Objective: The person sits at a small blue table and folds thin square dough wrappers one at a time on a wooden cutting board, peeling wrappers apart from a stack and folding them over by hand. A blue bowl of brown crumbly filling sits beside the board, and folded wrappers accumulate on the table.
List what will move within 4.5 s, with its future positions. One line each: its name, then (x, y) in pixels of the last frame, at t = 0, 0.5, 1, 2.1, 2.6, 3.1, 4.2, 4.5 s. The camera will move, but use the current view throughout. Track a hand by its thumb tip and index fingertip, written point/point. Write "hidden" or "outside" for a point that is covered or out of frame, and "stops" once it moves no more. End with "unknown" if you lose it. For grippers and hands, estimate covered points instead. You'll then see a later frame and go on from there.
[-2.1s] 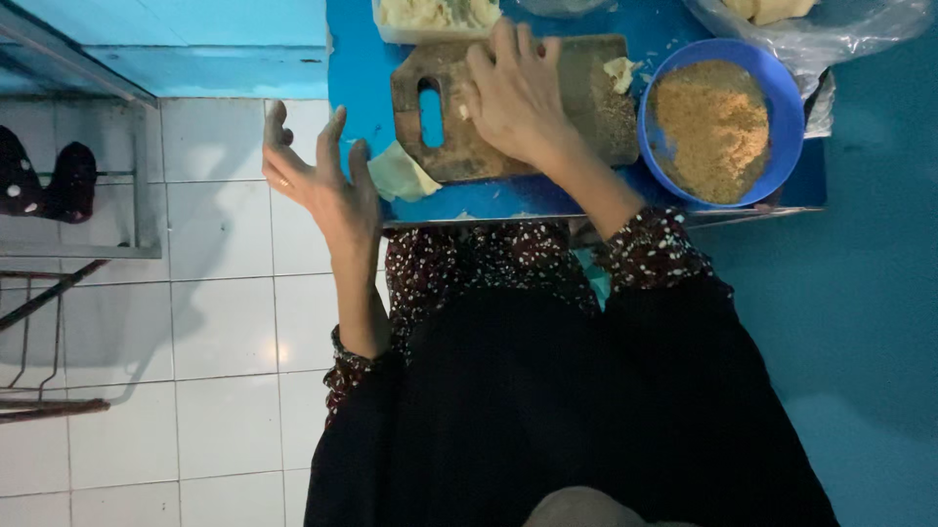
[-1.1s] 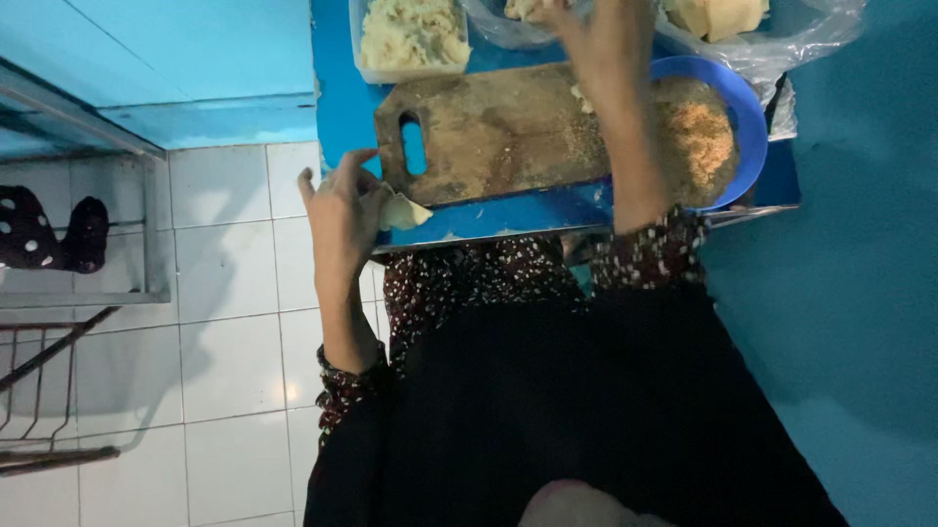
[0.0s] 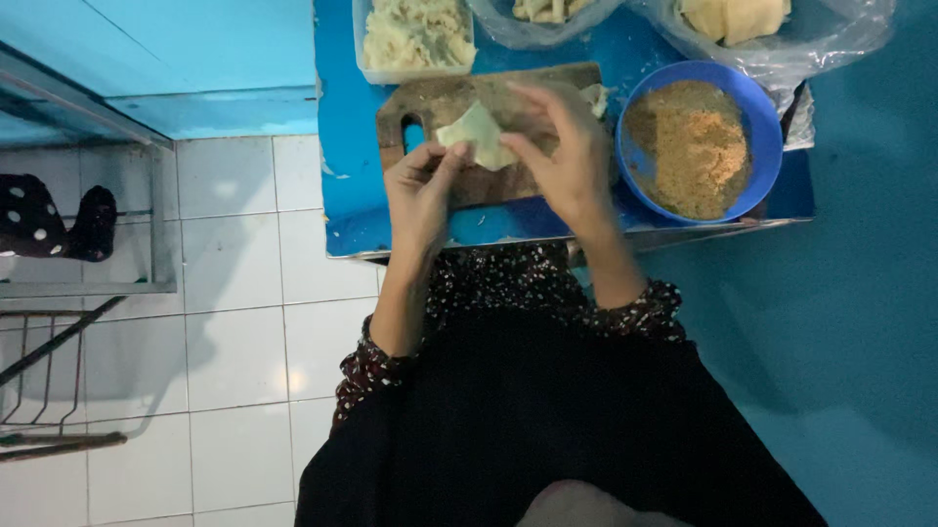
thin square dough wrapper: (475, 136) (472, 141) (485, 142) (481, 161) (482, 157) (487, 153) (479, 155) (472, 155)
left hand: (462, 149)/(467, 154) (473, 160)/(469, 159) (473, 167)/(468, 166) (466, 166)/(449, 158) (461, 177)/(460, 147) (471, 188)/(472, 165) (464, 189)/(472, 162) (448, 189)/(464, 164)
right hand: (505, 145)/(514, 100) (495, 162)/(496, 149) (497, 153)/(494, 144) (492, 158)/(492, 110) (491, 156)/(487, 102) (449, 57)/(453, 49) (607, 122)/(583, 81) (646, 141)/(624, 100)

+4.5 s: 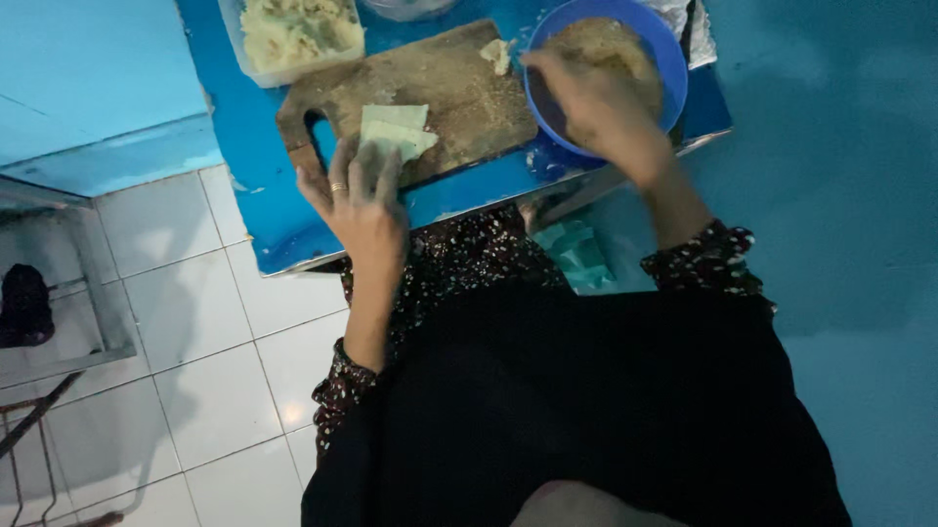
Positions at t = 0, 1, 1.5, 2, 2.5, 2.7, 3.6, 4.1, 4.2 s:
left hand: (383, 181)/(392, 152) (383, 169)/(361, 167) (384, 166)/(370, 173) (399, 158)/(389, 150) (404, 164)/(400, 150) (402, 183)/(399, 162) (395, 151)/(388, 147) (393, 139)/(385, 132) (394, 141)/(385, 133)
right hand: (564, 90)/(532, 53) (450, 118)/(452, 86) (439, 138)/(454, 114) (425, 143)/(430, 129) (426, 149)/(419, 136) (431, 168)/(412, 152) (416, 153)/(413, 143) (411, 140)/(410, 129) (411, 139)/(411, 131)

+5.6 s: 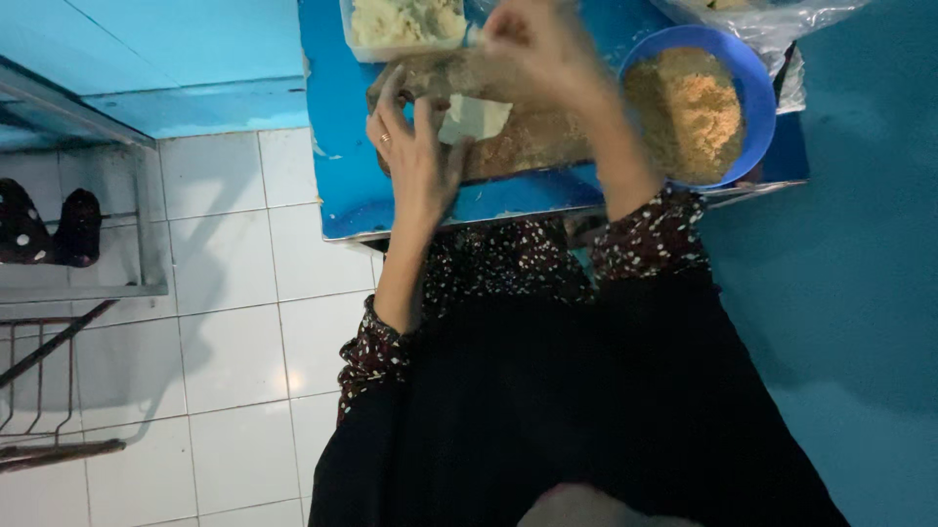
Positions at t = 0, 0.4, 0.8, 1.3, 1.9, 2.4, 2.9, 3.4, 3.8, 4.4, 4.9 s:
left hand: (466, 141)/(440, 109) (457, 148)/(452, 125) (441, 147)/(415, 131) (437, 137)/(424, 132) (453, 134)/(442, 131) (458, 131)/(456, 115) (461, 139)/(457, 136) (456, 147)/(455, 143) (458, 142)/(454, 131) (447, 126)/(436, 102) (449, 130)/(447, 106)

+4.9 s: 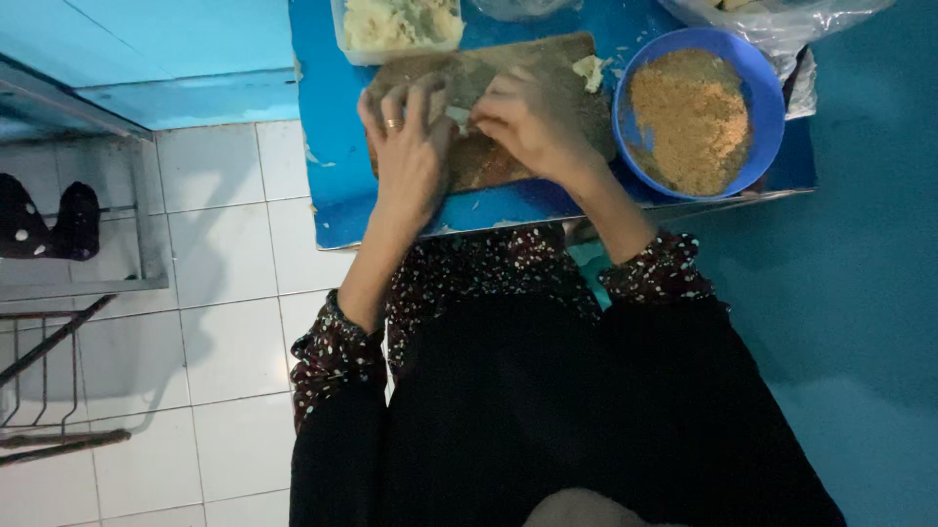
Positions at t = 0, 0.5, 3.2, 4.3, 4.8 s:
stack of dough wrappers: hidden hidden (643, 16) (478, 106) (474, 96)
left hand: (448, 129)/(446, 105) (448, 121)/(442, 95) (400, 187)/(383, 161) (462, 134)/(443, 99) (464, 136)/(456, 107)
right hand: (478, 123)/(481, 112) (478, 118)/(480, 113) (659, 35)/outside (490, 133)/(512, 58) (489, 131)/(488, 119)

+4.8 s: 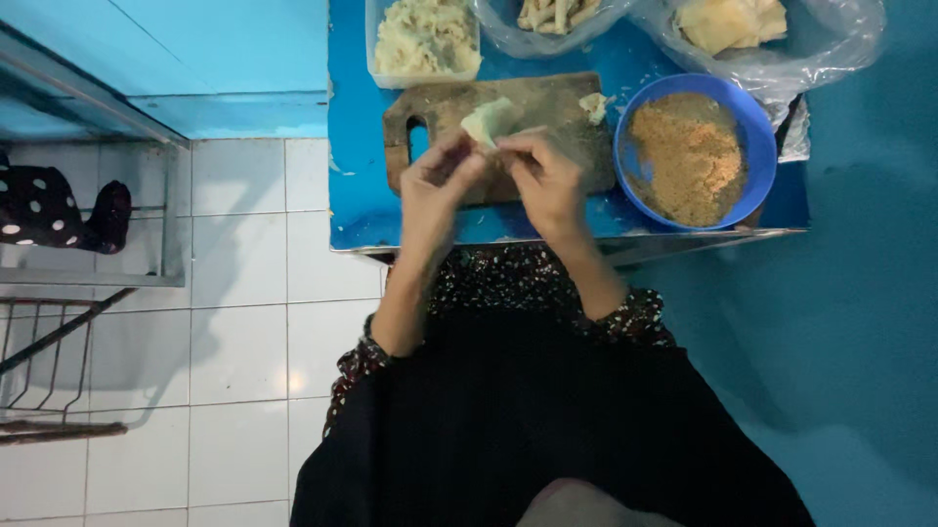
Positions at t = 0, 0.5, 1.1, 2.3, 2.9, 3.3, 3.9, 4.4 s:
stack of dough wrappers: (488, 123) (491, 150) (458, 161) (443, 172) (376, 178) (385, 180) (447, 175) (395, 195)
thin square dough wrapper: hidden hidden (517, 137) (479, 131) stops
thin square dough wrapper: hidden hidden hidden (483, 171) (474, 151) (466, 151) (477, 142) (477, 142)
left hand: (476, 159)/(471, 132) (468, 163)/(475, 163) (436, 168)/(430, 166) (438, 193)/(434, 189) (363, 206)/(358, 206) (376, 208)/(373, 206) (464, 199)/(450, 193) (388, 202)/(362, 183)
right hand: (500, 156)/(500, 145) (506, 166)/(512, 156) (551, 138)/(549, 117) (504, 161)/(499, 157) (483, 161)/(487, 156) (473, 178)/(481, 155) (480, 193)/(477, 183) (529, 146)/(531, 141)

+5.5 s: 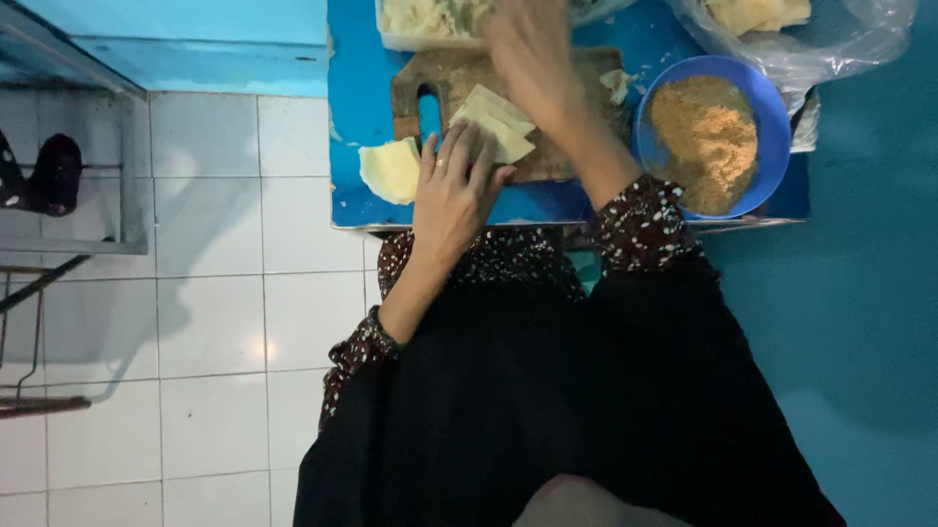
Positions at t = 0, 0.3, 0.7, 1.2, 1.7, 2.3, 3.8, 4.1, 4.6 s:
thin square dough wrapper: (495, 136) (499, 136) (500, 135) (495, 129) (479, 132) (467, 135) (485, 130) stops
left hand: (507, 169)/(488, 135) (512, 171)/(490, 137) (512, 171)/(492, 134) (506, 163)/(489, 130) (498, 174)/(475, 140) (435, 159)/(428, 152) (476, 149)/(470, 139) (475, 151)/(471, 129) (476, 152)/(469, 141)

